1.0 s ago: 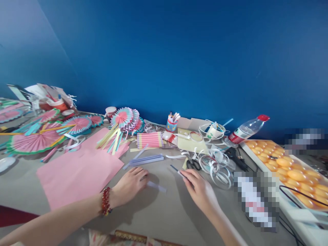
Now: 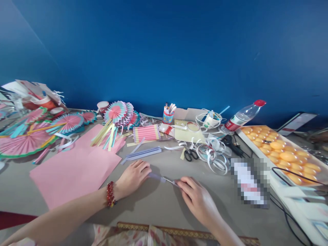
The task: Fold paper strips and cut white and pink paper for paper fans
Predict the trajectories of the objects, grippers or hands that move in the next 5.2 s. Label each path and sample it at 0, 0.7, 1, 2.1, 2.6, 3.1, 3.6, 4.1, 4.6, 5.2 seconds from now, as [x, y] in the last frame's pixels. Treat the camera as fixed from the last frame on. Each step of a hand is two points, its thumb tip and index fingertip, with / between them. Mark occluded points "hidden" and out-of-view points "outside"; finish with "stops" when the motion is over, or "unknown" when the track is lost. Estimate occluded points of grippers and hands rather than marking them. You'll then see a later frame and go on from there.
left hand: [149, 174]/[150, 174] [150, 174]/[150, 174] [149, 174]/[150, 175] [149, 174]/[149, 174] [155, 211]/[166, 179] [154, 211]/[165, 179] [154, 211]/[165, 179] [155, 212]/[165, 179] [150, 205]/[161, 175] [146, 212]/[160, 176]
right hand: [186, 188]/[176, 184] [187, 188]/[178, 184] [186, 188]/[176, 184] [186, 191]/[175, 186] [184, 189]/[173, 183] [184, 191]/[173, 185] [182, 191]/[171, 184] [180, 192]/[170, 186] [177, 192]/[167, 186] [173, 191]/[166, 184]

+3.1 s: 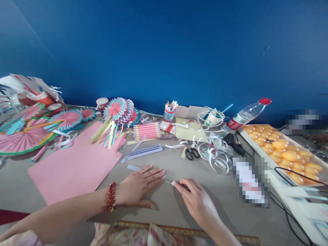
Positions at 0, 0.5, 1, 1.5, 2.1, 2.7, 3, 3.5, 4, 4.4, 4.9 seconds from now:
craft knife with dark handle: [177, 184] [176, 185] [174, 185] [173, 185] [171, 185] [170, 186] [170, 188] [180, 180] [177, 177] [176, 176] [171, 176]
left hand: [155, 210]/[166, 178] [155, 210]/[166, 178] [156, 210]/[166, 178] [150, 204]/[163, 174] [146, 211]/[161, 175] unknown
right hand: [185, 189]/[174, 183] [184, 190]/[172, 183] [181, 191]/[171, 185] [179, 191]/[168, 184] [174, 189]/[166, 183] [173, 192]/[165, 184] [176, 194]/[167, 187] [188, 187]/[179, 178] [185, 184]/[175, 176] [184, 183]/[175, 175] [179, 183]/[169, 177]

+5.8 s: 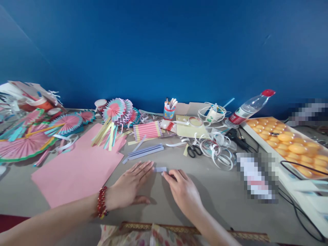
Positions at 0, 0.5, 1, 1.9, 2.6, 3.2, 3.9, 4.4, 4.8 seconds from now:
craft knife with dark handle: [167, 175] [166, 174] [166, 176] [160, 176] [157, 176] [155, 176] [155, 178] [173, 174] [172, 175]
lavender paper strip: [149, 170] hidden hidden [147, 170] [147, 170] [147, 170] [147, 170] [164, 168] [164, 168]
right hand: [172, 180]/[163, 174] [171, 180]/[162, 174] [169, 182]/[161, 176] [165, 181]/[157, 176] [160, 182]/[153, 176] [159, 181]/[152, 176] [158, 182]/[152, 176] [180, 179]/[170, 176] [177, 179]/[168, 174]

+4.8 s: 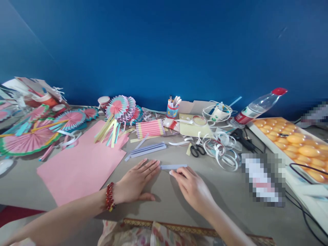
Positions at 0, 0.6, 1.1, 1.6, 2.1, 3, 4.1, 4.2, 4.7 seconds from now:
craft knife with dark handle: [175, 174] [173, 174] [170, 173] [169, 174] [166, 174] [165, 173] [163, 174] [162, 173] [161, 182]
right hand: [180, 178]/[171, 173] [177, 179]/[168, 173] [175, 177]/[166, 175] [173, 178]/[165, 173] [171, 178]/[162, 174] [172, 180]/[163, 174] [168, 179]/[160, 174] [167, 179]/[159, 174] [166, 188]/[156, 184]

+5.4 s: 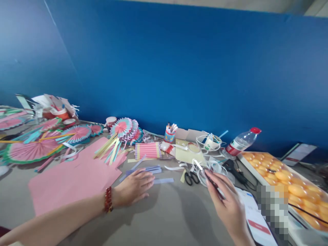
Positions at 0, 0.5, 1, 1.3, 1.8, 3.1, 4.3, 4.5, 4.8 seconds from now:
craft knife with dark handle: [209, 179] [200, 189] [182, 209] [181, 211] [186, 208] [175, 211] [173, 212] stops
folded lavender paper strip: [145, 171] [145, 176] [151, 201] [152, 202] [149, 217] [146, 198] [142, 198] stops
left hand: [149, 196]/[155, 186] [142, 172]/[142, 175] [144, 200]/[148, 199] [145, 202]/[150, 200] [148, 208]/[153, 212] [150, 201]/[155, 201] [149, 232]/[163, 201] [149, 234]/[163, 202] [149, 235]/[163, 202]
right hand: [210, 184]/[206, 173] [201, 191]/[196, 182] [191, 216]/[180, 206] [190, 219]/[180, 209] [193, 216]/[184, 206] [186, 219]/[175, 212] [181, 219]/[169, 211] [181, 219]/[169, 211] [180, 221]/[168, 212]

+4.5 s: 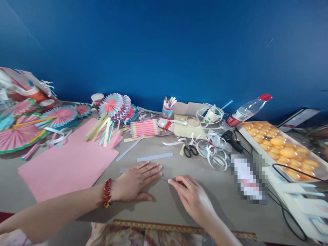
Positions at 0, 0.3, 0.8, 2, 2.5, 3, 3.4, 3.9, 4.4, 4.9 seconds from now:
craft knife with dark handle: [174, 182] [173, 183] [167, 182] [158, 181] [157, 181] [152, 181] [161, 178] [170, 177] [163, 177] [161, 177]
folded lavender paper strip: [142, 174] [142, 174] [142, 173] hidden [142, 174] [141, 174] [152, 173] [159, 171] stops
right hand: [181, 186]/[170, 181] [181, 188]/[169, 182] [172, 188]/[162, 182] [161, 187]/[153, 180] [160, 185]/[152, 179] [155, 186]/[148, 179] [166, 183]/[157, 178] [176, 181]/[166, 176] [167, 182]/[158, 176] [167, 183]/[157, 176]

